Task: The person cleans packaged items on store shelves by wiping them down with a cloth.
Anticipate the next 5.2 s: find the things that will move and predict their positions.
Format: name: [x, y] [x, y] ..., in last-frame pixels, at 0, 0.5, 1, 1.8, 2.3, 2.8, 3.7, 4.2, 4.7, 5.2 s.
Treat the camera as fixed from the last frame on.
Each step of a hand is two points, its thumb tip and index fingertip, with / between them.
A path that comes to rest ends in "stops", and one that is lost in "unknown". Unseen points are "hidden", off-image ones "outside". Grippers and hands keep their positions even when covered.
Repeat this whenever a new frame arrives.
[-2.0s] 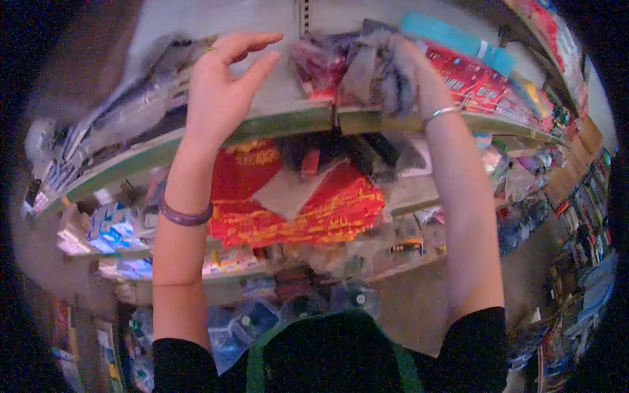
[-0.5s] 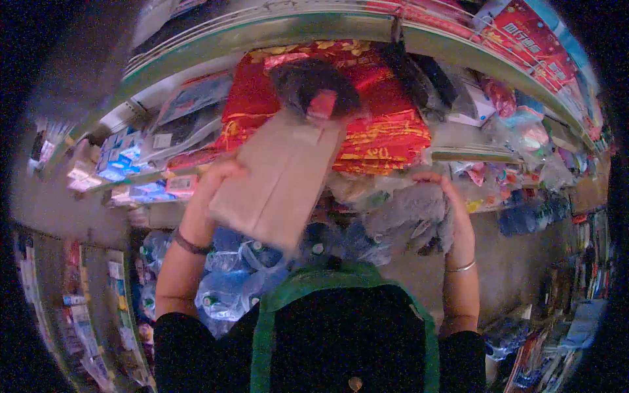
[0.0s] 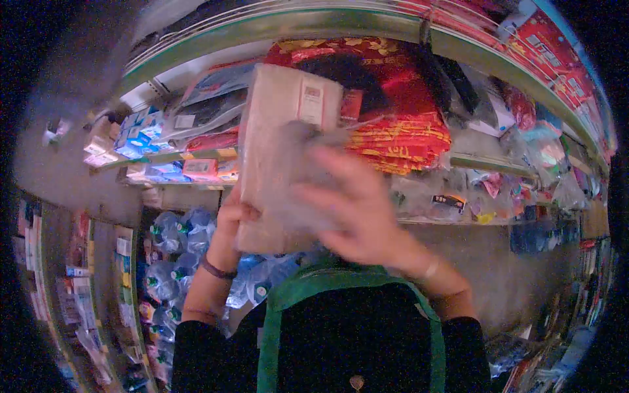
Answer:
gray cleaning cloth: [305, 177] [273, 209] [386, 237] [432, 231] [397, 133] [445, 226] [496, 158] [389, 244] [357, 100] [344, 197]
beige garment in clear plastic packet: [287, 157] [302, 139] [397, 145] [390, 181] [395, 181] [363, 142] [379, 164] [359, 133] [390, 166] [353, 135]
left hand: [251, 220]/[263, 165] [267, 196]/[274, 165] [369, 218]/[398, 189] [376, 208]/[377, 169] [360, 149]/[390, 141] [343, 141]/[358, 127] [351, 190]/[357, 149] [335, 145]/[351, 129] [326, 137]/[379, 127] [320, 130]/[336, 118]
right hand: [324, 227]/[304, 190] [302, 243]/[287, 234] [380, 187]/[387, 160] [439, 182]/[434, 165] [392, 176]/[400, 131] [462, 229]/[453, 213] [503, 163]/[509, 129] [404, 262]/[393, 251] [362, 142]/[357, 106] [360, 242]/[347, 224]

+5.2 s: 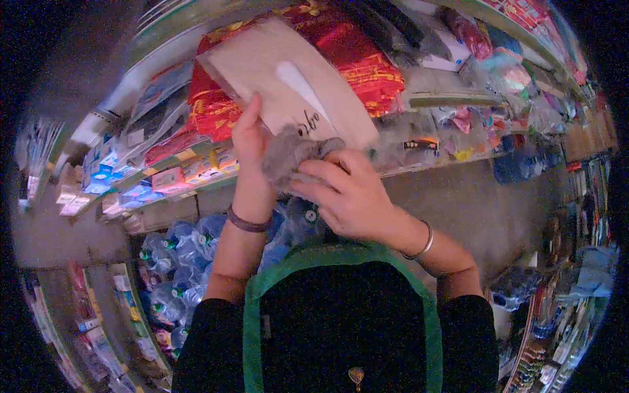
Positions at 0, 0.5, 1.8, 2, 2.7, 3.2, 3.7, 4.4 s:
gray cleaning cloth: [293, 157] [381, 158] [394, 146] [388, 168] [425, 173] [392, 185] [400, 187] [382, 137]
beige garment in clear plastic packet: [290, 93] [292, 90] [262, 29] hidden outside hidden hidden hidden
dark garment in clear bag with red strip: [277, 41] [277, 41] [277, 41] [277, 41] [277, 41] [277, 41] [287, 46] [365, 150]
left hand: [251, 97]/[268, 82] [255, 101]/[268, 80] [174, 39]/[195, 19] unknown
right hand: [324, 200]/[302, 184] [402, 152]/[403, 117] [404, 133]/[409, 113] [392, 163]/[395, 142] [436, 164]/[435, 153] [403, 173]/[399, 159] [418, 171]/[416, 155] [383, 121]/[377, 105]

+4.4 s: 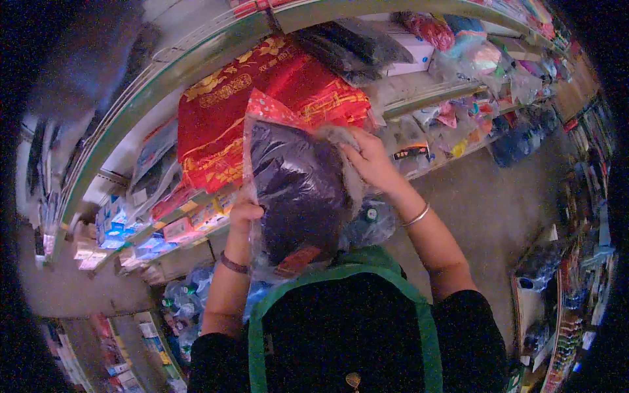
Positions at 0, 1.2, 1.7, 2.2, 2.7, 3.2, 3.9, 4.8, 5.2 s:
gray cleaning cloth: [346, 162] [379, 144] [320, 202] [428, 149] [408, 189] [398, 182] [360, 184] [379, 174] [430, 175]
dark garment in clear bag with red strip: [295, 192] [334, 210] [353, 209] [326, 212] [322, 202] [311, 205] [299, 222] [320, 230] [317, 209]
left hand: [263, 216]/[282, 168] [330, 213]/[330, 194] [317, 196]/[319, 174] [297, 196]/[306, 173] [294, 176]/[299, 166] [283, 174]/[291, 167] [333, 187]/[326, 186] [329, 203]/[328, 199] [319, 181]/[322, 179]
right hand: [343, 147]/[336, 133] [405, 99]/[394, 94] [335, 200]/[320, 185] [438, 154]/[438, 142] [400, 183]/[402, 170] [380, 184]/[385, 168] [347, 181]/[345, 161] [369, 150]/[362, 132] [437, 146]/[440, 119]

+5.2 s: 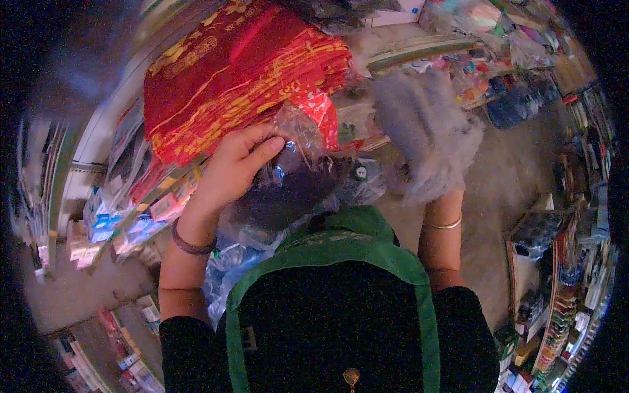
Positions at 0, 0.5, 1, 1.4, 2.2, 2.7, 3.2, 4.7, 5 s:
gray cleaning cloth: [425, 133] [380, 143] [391, 136] [409, 124] [415, 130] [438, 120] [412, 118] [409, 197] [408, 210]
dark garment in clear bag with red strip: [287, 177] [289, 169] [300, 167] [300, 173] [300, 170] [282, 160] [295, 158] [358, 183] [370, 202]
left hand: [283, 144]/[290, 141] [286, 140]/[295, 139] [273, 134]/[286, 130] [259, 135]/[273, 128] [249, 126]/[264, 127] [222, 119]/[231, 115] [234, 119]/[242, 106] [345, 174]/[348, 160] [360, 180]/[365, 179]
right hand: [433, 98]/[436, 66] [362, 133]/[351, 94] [362, 135]/[356, 105] [397, 122]/[408, 89] [384, 133]/[397, 87] [416, 110]/[426, 86] [400, 98]/[397, 79] [388, 176]/[378, 172] [398, 191]/[389, 186]

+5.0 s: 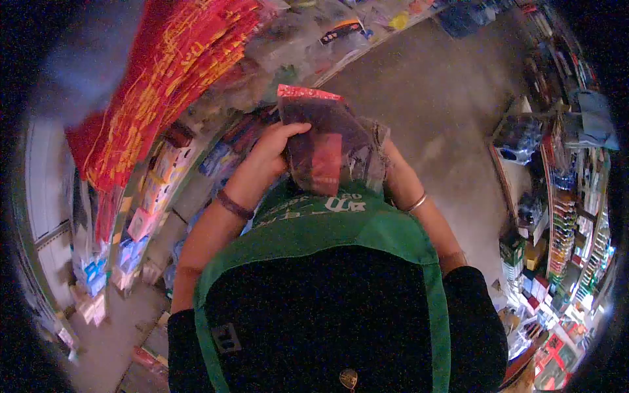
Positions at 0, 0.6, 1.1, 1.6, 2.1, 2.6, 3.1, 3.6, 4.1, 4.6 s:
gray cleaning cloth: [375, 142] [368, 141] [367, 137] [331, 154] [321, 127] [313, 176] [358, 179] [362, 177] [339, 156] [389, 169]
dark garment in clear bag with red strip: [327, 145] [313, 144] [304, 150] [300, 186] [300, 188] [265, 181] [316, 146] [311, 141] [313, 166] [316, 160]
left hand: [306, 124]/[314, 120] [283, 130]/[295, 125] [286, 167]/[299, 139] [292, 196]/[302, 183] [279, 198]/[295, 188] [286, 194]/[250, 149] [295, 187]/[300, 170] [288, 190]/[295, 182] [285, 193]/[291, 183] [282, 179]/[285, 172]
right hand: [356, 124]/[344, 120] [346, 125]/[336, 118] [349, 129]/[339, 109] [332, 186]/[310, 161] [310, 149]/[284, 132] [324, 190]/[294, 170] [353, 206]/[337, 193] [344, 197]/[338, 177] [332, 167]/[318, 156] [370, 170]/[356, 170]

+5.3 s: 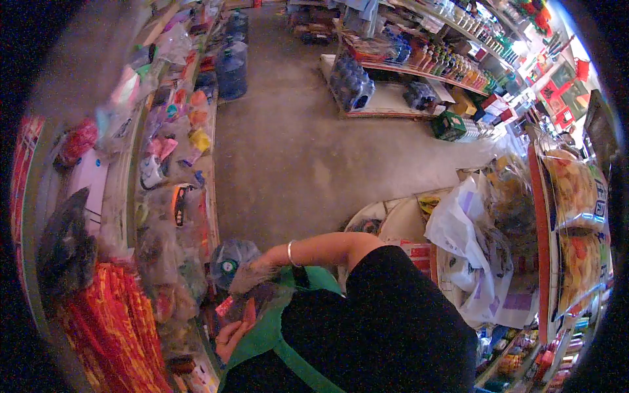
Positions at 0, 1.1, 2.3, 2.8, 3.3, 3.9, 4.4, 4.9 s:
gray cleaning cloth: [251, 278] [230, 302] [254, 286] [225, 318] [203, 270] [174, 281] [153, 310] [164, 244]
dark garment in clear bag with red strip: [244, 308] [245, 314] [230, 316] [212, 326] [218, 325] [200, 327] [201, 337] [157, 339]
left hand: [247, 336]/[242, 324] [242, 343]/[247, 327] [240, 341]/[232, 331] [231, 333]/[221, 329] [191, 334]/[188, 336] [172, 336]/[162, 331] [175, 359]/[170, 354] [145, 358]/[128, 342]
right hand: [252, 293]/[243, 297] [231, 316]/[224, 319] [246, 307]/[238, 308] [225, 337]/[216, 339] [206, 289]/[195, 289] [180, 293]/[167, 271] [151, 311]/[138, 310] [157, 233]/[142, 203]

